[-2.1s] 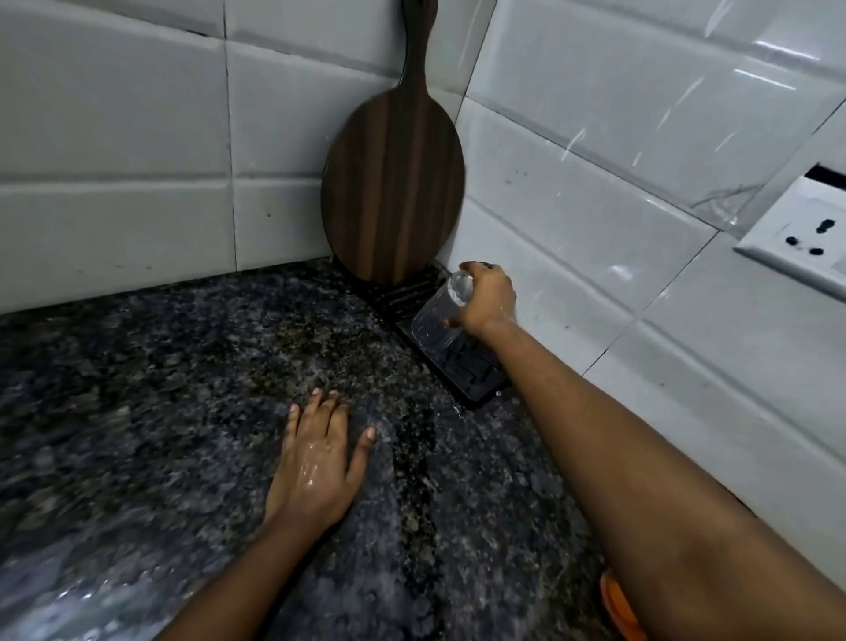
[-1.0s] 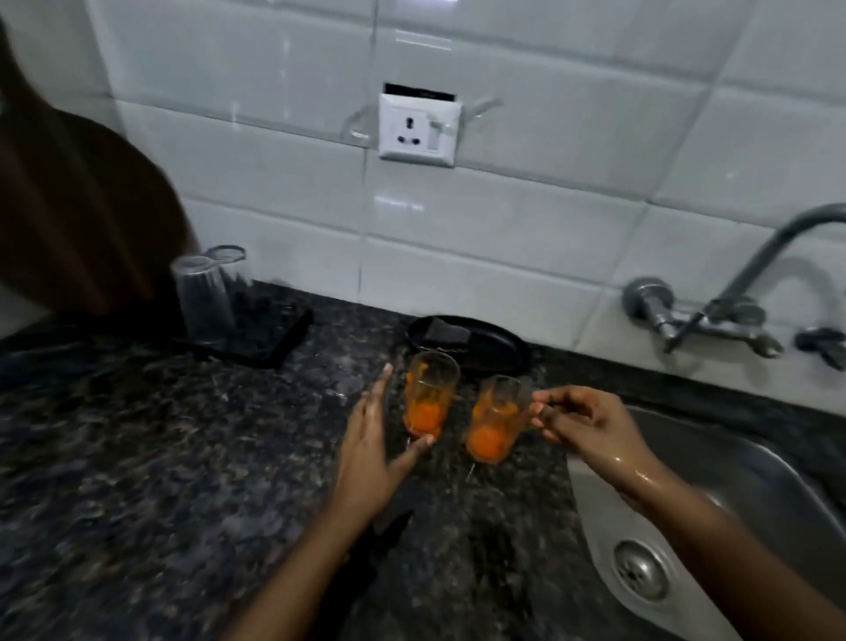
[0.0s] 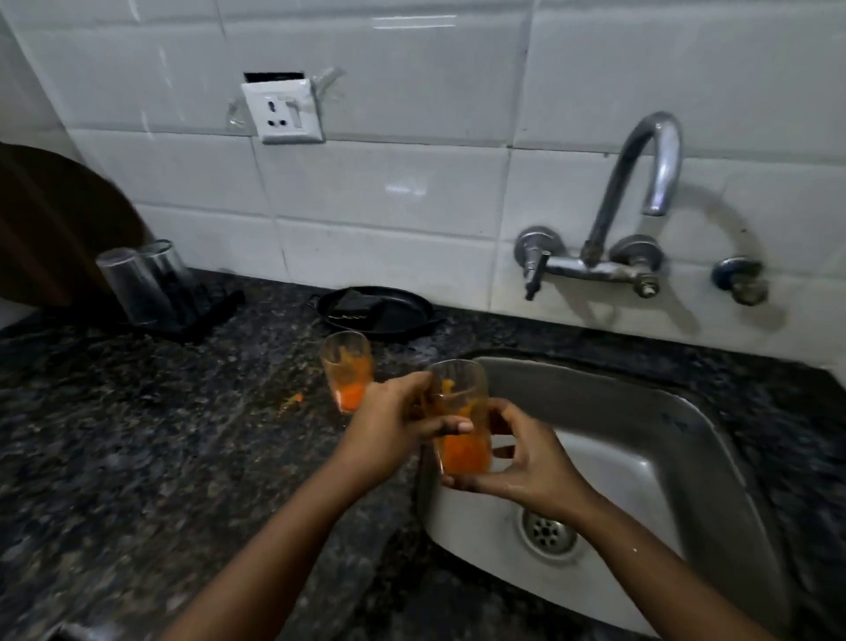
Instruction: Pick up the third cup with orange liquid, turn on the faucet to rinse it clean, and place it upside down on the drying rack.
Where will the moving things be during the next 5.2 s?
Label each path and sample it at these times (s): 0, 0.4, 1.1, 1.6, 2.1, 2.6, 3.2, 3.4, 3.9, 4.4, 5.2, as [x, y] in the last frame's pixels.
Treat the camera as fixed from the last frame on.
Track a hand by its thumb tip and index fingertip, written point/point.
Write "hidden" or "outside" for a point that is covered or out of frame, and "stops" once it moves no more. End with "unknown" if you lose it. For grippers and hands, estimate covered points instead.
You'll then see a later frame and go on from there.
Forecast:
clear drinking glass: [460, 418] [611, 415] [605, 372] [608, 381] [623, 368] [636, 360] [605, 349] [600, 349] [630, 343] [636, 347] [635, 318]
left hand: [473, 429]/[447, 405] [534, 311]/[515, 340] [546, 283]/[558, 324] [608, 353]/[605, 348] [625, 383]/[632, 374] [633, 371]/[636, 375] [576, 320]/[596, 334] [577, 317]/[601, 345] [617, 290]/[612, 318] [638, 288]/[621, 318] [640, 363]/[662, 334]
right hand: [448, 482]/[461, 409] [587, 447]/[609, 420] [586, 402]/[608, 372] [587, 421]/[617, 376] [608, 396]/[614, 332] [609, 381]/[617, 331] [617, 364]/[628, 315] [629, 376]/[633, 339] [611, 368]/[614, 342] [618, 362]/[600, 368] [623, 338]/[630, 291]

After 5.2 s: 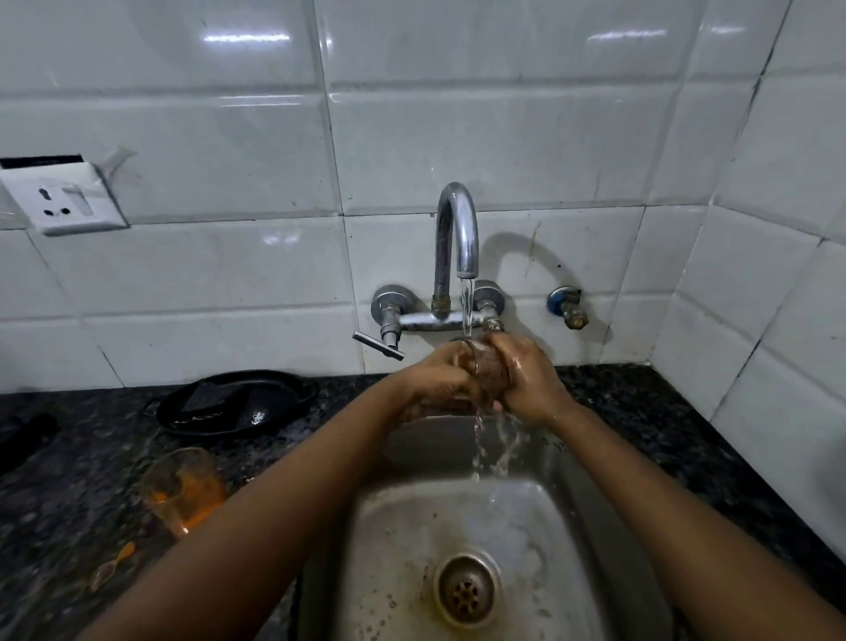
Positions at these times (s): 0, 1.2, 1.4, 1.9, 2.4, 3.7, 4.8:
clear drinking glass: [482, 370] [472, 401] [471, 399] [466, 394] [481, 398] [443, 389] [108, 407]
metal faucet lever handle: [378, 345] [378, 345] [378, 345] [378, 345] [378, 345] [380, 345] [331, 357]
left hand: [491, 419]/[509, 380] [477, 348]/[478, 372] [472, 339]/[471, 366] [465, 338]/[465, 363] [476, 339]/[471, 367] [383, 335]/[372, 345] outside
right hand: [480, 388]/[476, 342] [481, 428]/[497, 396] [461, 439]/[473, 413] [450, 439]/[465, 413] [468, 429]/[471, 416] [452, 422]/[457, 365] [57, 462]/[29, 362]

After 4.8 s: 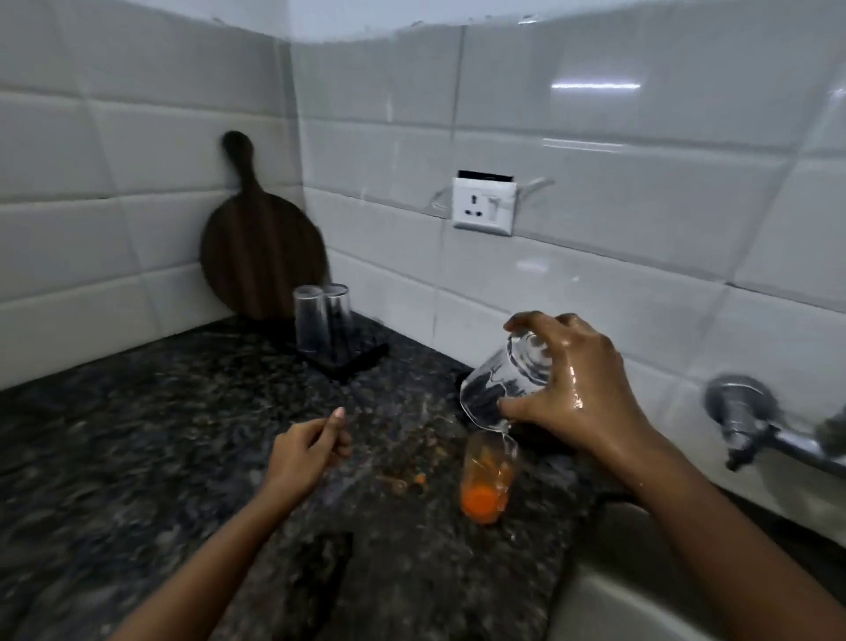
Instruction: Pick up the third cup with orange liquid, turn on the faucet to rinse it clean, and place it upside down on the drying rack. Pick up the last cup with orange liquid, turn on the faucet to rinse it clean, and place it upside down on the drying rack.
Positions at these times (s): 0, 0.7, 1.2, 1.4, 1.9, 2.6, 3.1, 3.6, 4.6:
clear drinking glass: [506, 381] [370, 325] [366, 326] stops
clear drinking glass: [486, 477] [486, 477] [486, 477] [486, 477] [486, 477] [535, 503] [633, 573] [626, 611] outside
left hand: [341, 408]/[352, 446] [283, 397]/[274, 397] [281, 395]/[273, 393] [281, 394]/[272, 389] [312, 413]/[315, 413] [568, 525]/[540, 473] [700, 613]/[654, 534] outside/[643, 568] outside/[843, 631]
right hand: [495, 412]/[502, 331] [366, 324]/[360, 298] [361, 327]/[356, 286] [363, 324]/[359, 295] [385, 335]/[393, 316] [722, 568]/[734, 550] [733, 471]/[780, 435] [781, 528]/[783, 457] outside

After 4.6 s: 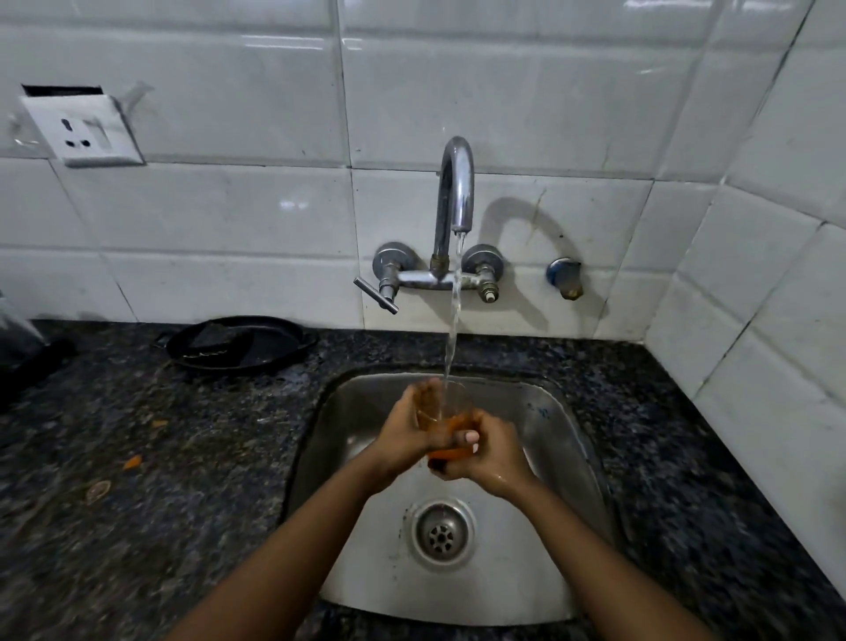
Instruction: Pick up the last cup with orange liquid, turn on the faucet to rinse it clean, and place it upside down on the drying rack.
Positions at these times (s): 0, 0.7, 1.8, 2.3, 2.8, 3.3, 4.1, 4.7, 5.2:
clear drinking glass: [447, 423] [452, 358] [465, 343] [470, 347] [462, 353] [462, 334] [460, 349] [463, 366] [466, 370]
left hand: [474, 441]/[446, 386] [434, 365]/[443, 346] [473, 368]/[483, 327] [463, 374]/[475, 328] [469, 376]/[494, 339] [481, 361]/[511, 337] [455, 289]/[469, 317] [468, 304]/[465, 331] [426, 317]/[449, 341]
right hand: [438, 470]/[449, 433] [464, 372]/[457, 320] [490, 355]/[475, 306] [476, 355]/[483, 312] [465, 357]/[465, 309] [482, 334]/[469, 290] [476, 381]/[478, 311] [462, 403]/[484, 343] [482, 402]/[482, 356]

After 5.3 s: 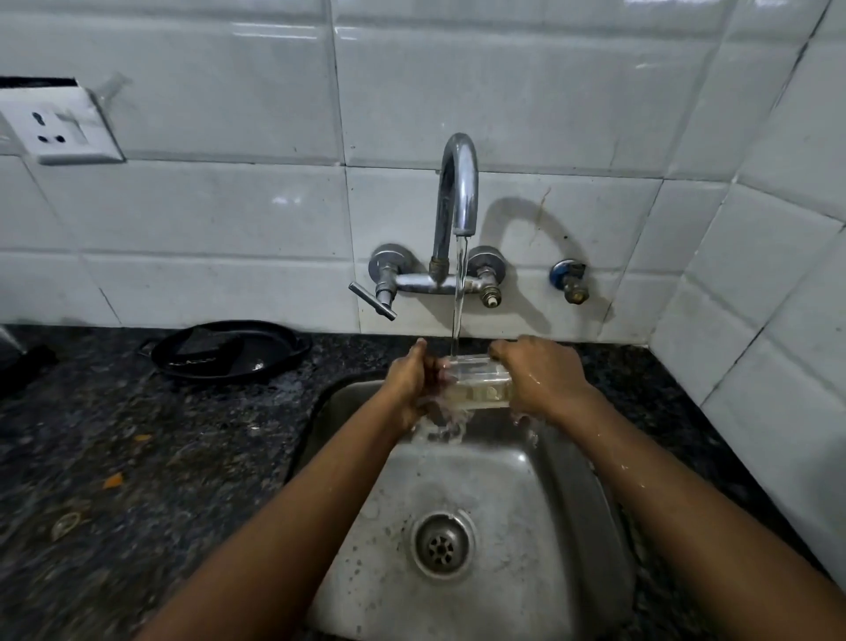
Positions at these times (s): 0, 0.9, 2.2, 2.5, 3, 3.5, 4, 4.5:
clear drinking glass: [473, 382] [479, 351] [472, 365] [467, 380] [464, 375] [459, 367] [434, 361] [429, 368]
left hand: [424, 341]/[451, 367] [448, 378]/[487, 361] [481, 303]/[471, 332] [482, 316]/[469, 343] [477, 309]/[465, 340] [388, 288]/[413, 308] [387, 306]/[364, 306] [384, 313]/[373, 289]
right hand: [506, 402]/[493, 357] [492, 390]/[477, 327] [450, 407]/[476, 373] [450, 420]/[474, 396] [447, 416]/[482, 375] [442, 407]/[453, 361] [447, 383]/[454, 347] [412, 377]/[436, 327]

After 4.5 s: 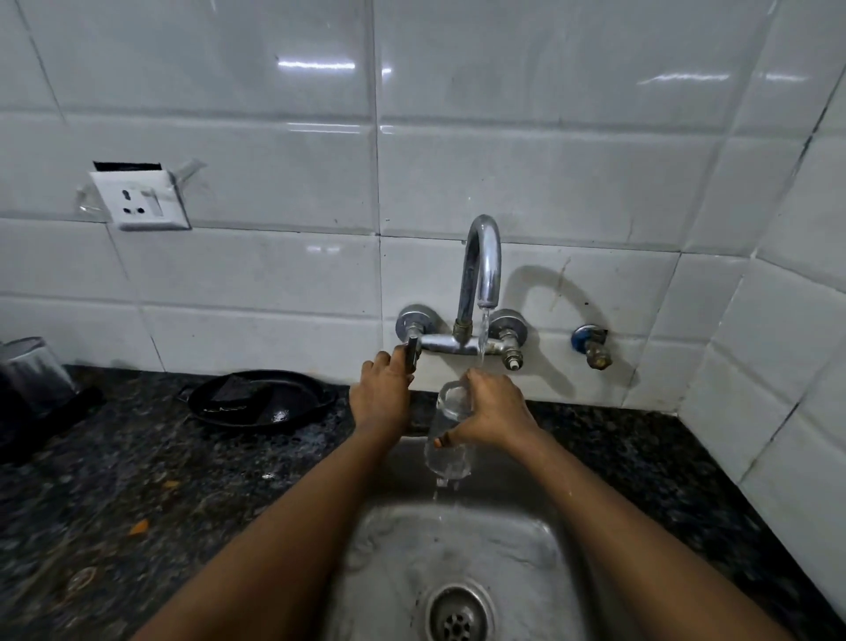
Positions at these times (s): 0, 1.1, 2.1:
clear drinking glass: [451, 430] outside outside
left hand: [408, 372]/[399, 349] outside outside
right hand: [434, 438]/[459, 389] outside outside

